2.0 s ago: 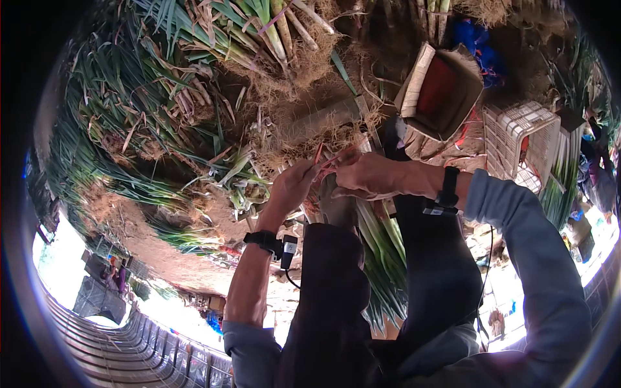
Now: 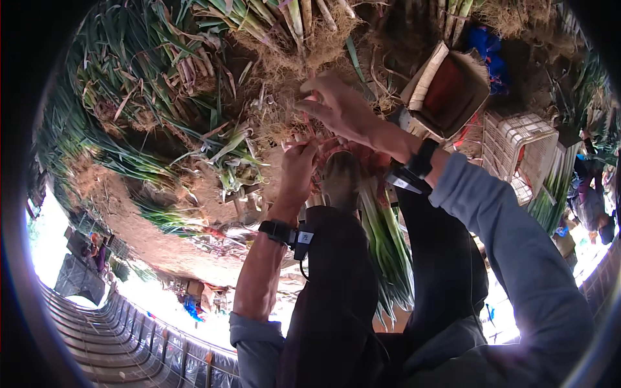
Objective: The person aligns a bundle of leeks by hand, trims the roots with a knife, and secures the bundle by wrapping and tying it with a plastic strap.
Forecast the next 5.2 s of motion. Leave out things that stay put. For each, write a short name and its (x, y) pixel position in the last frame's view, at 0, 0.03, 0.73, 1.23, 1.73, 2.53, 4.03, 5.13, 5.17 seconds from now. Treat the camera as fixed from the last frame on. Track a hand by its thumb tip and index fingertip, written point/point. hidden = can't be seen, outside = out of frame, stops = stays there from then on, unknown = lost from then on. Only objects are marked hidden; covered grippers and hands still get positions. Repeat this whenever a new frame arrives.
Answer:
bundle of leeks: (373, 209) (373, 209) (373, 209) (373, 209) (373, 209) (373, 209) (370, 197) (347, 199) (351, 199)
red plastic strap: (312, 134) (315, 132) (315, 135) (324, 133) (320, 144) (318, 145) (323, 142) stops
brick wrapped in red plastic: (357, 163) (357, 163) (357, 163) (357, 163) (357, 163) (357, 163) (358, 169) (335, 167) (340, 166)
left hand: (317, 139)/(323, 144) (318, 139)/(325, 142) (313, 141)/(317, 146) (323, 142)/(318, 137) (319, 138)/(324, 143) (309, 139)/(307, 143) (376, 168)/(376, 150) (362, 172)/(368, 156) (364, 173)/(371, 156)
right hand: (305, 105)/(312, 96) (309, 102)/(315, 86) (331, 149)/(323, 141) (326, 150)/(328, 142) (333, 151)/(331, 142) (340, 143)/(343, 137) (410, 119)/(400, 132) (381, 88)/(385, 74) (379, 100)/(382, 85)

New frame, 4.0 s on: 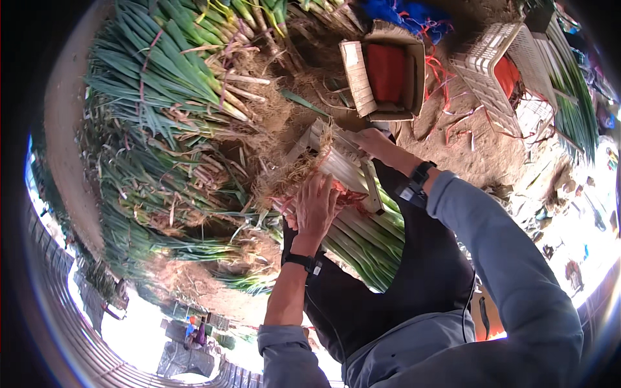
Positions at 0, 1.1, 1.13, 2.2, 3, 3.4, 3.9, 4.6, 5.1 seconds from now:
bundle of leeks: (347, 215) (339, 221) (343, 219) (339, 221) (343, 218) (344, 219) (345, 222) (342, 227) (343, 227)
left hand: (336, 192)/(328, 178) (339, 197)/(335, 183) (341, 196)/(337, 181) (342, 198)/(339, 181) (349, 195)/(346, 177) (352, 193)/(349, 174) (354, 190)/(350, 172) (346, 193)/(344, 177) (347, 191)/(347, 175)
right hand: (348, 134)/(354, 147) (315, 125)/(321, 107) (321, 133)/(325, 116) (311, 129)/(322, 131) (320, 162)/(322, 160) (290, 164)/(297, 155) (292, 125)/(306, 121) (266, 178)/(290, 171) (290, 136)/(299, 130)

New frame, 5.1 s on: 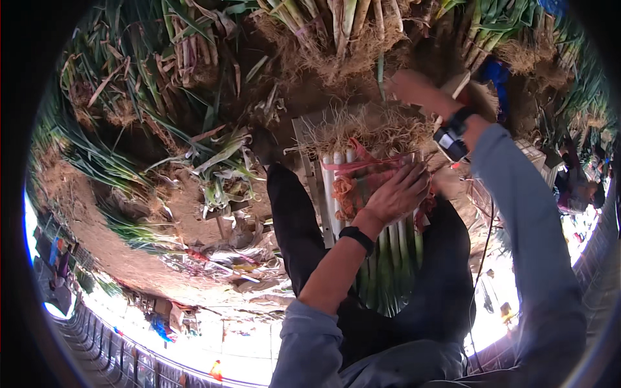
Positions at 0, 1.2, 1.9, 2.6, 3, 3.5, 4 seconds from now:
bundle of leeks: (386, 233) (387, 234) (402, 229) (382, 229) (382, 229) (364, 240) (363, 242)
brick wrapped in red plastic: (378, 192) (376, 194) (420, 195) (395, 235) (397, 239) (386, 232) (379, 223)
left hand: (413, 195)/(426, 180) (408, 200)/(421, 186) (396, 188)/(400, 174) (344, 232)/(325, 224) (344, 224)/(325, 215) (342, 225)/(319, 212) (338, 224)/(316, 212)
right hand: (377, 96)/(386, 97) (315, 122)/(330, 130) (429, 165)/(430, 157) (407, 223)/(407, 213) (421, 220)/(424, 224) (403, 249)/(408, 244) (400, 253)/(405, 247)

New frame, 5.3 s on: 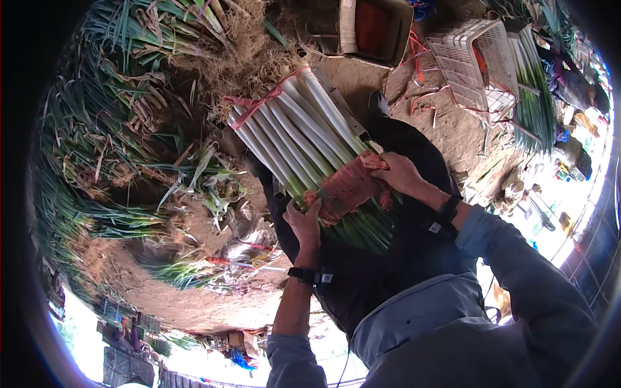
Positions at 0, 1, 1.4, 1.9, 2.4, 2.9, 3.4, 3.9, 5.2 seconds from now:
bundle of leeks: (325, 167) (332, 152) (330, 154) (330, 156) stops
left hand: (320, 201)/(295, 198) (346, 163)/(346, 146) (345, 164)/(347, 143) (346, 170)/(356, 148) (352, 162)/(354, 148) (347, 168)/(356, 156) (354, 169)/(362, 160) (357, 177)/(358, 164) (359, 172)/(363, 164)
right hand: (373, 175)/(378, 163) (371, 170)/(374, 157) (371, 170)/(371, 159) (368, 168)/(370, 163) (372, 169)/(370, 164) (378, 177)/(374, 168) (379, 184)/(376, 170) (387, 189)/(386, 183) (377, 173)/(385, 175)

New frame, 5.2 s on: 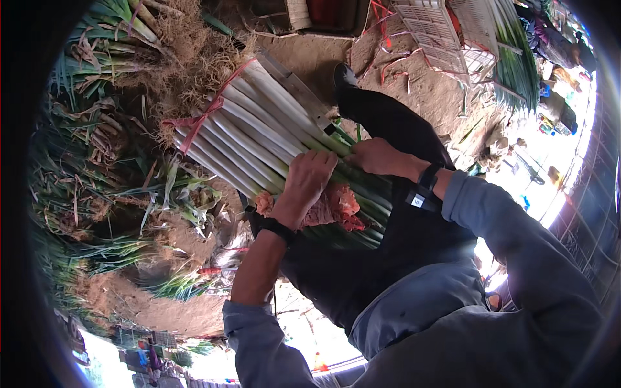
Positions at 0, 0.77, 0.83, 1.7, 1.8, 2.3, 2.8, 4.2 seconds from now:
brick wrapped in red plastic: (320, 207) (305, 207) (308, 204) (312, 204) stops
left hand: (328, 169)/(331, 159) (282, 213)/(255, 206) (285, 213)/(260, 208) (284, 233)/(260, 225) (263, 225)/(243, 215) (312, 195)/(297, 178) unknown
right hand: (350, 164)/(359, 164) (345, 178)/(352, 164) (342, 189)/(350, 176) (344, 172)/(356, 160) (389, 149)/(397, 136) (426, 124)/(419, 130) (447, 188)/(435, 190) (301, 174)/(281, 150)

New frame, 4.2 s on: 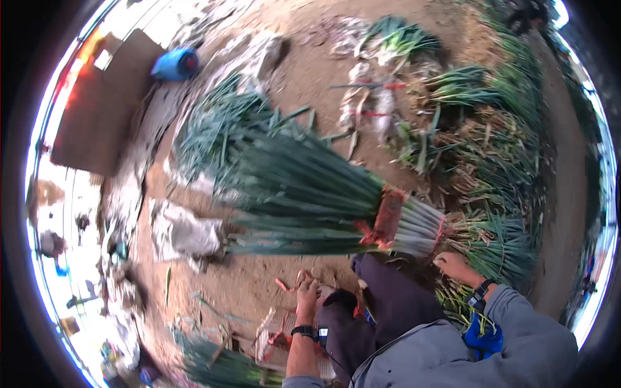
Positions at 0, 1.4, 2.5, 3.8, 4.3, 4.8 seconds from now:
bundle of leeks: (340, 209) (338, 210) (329, 205) (328, 208) (330, 196) (322, 203)
left hand: (315, 280)/(317, 281) (329, 255)/(320, 248) (333, 247)/(320, 245) (307, 277)/(314, 259) (321, 238)/(316, 243) (326, 227)/(307, 239)
right hand: (435, 261)/(436, 261) (376, 240)/(386, 215) (381, 241)/(387, 217) (340, 167)/(337, 176) (340, 190)/(340, 172) (335, 193)/(334, 160)

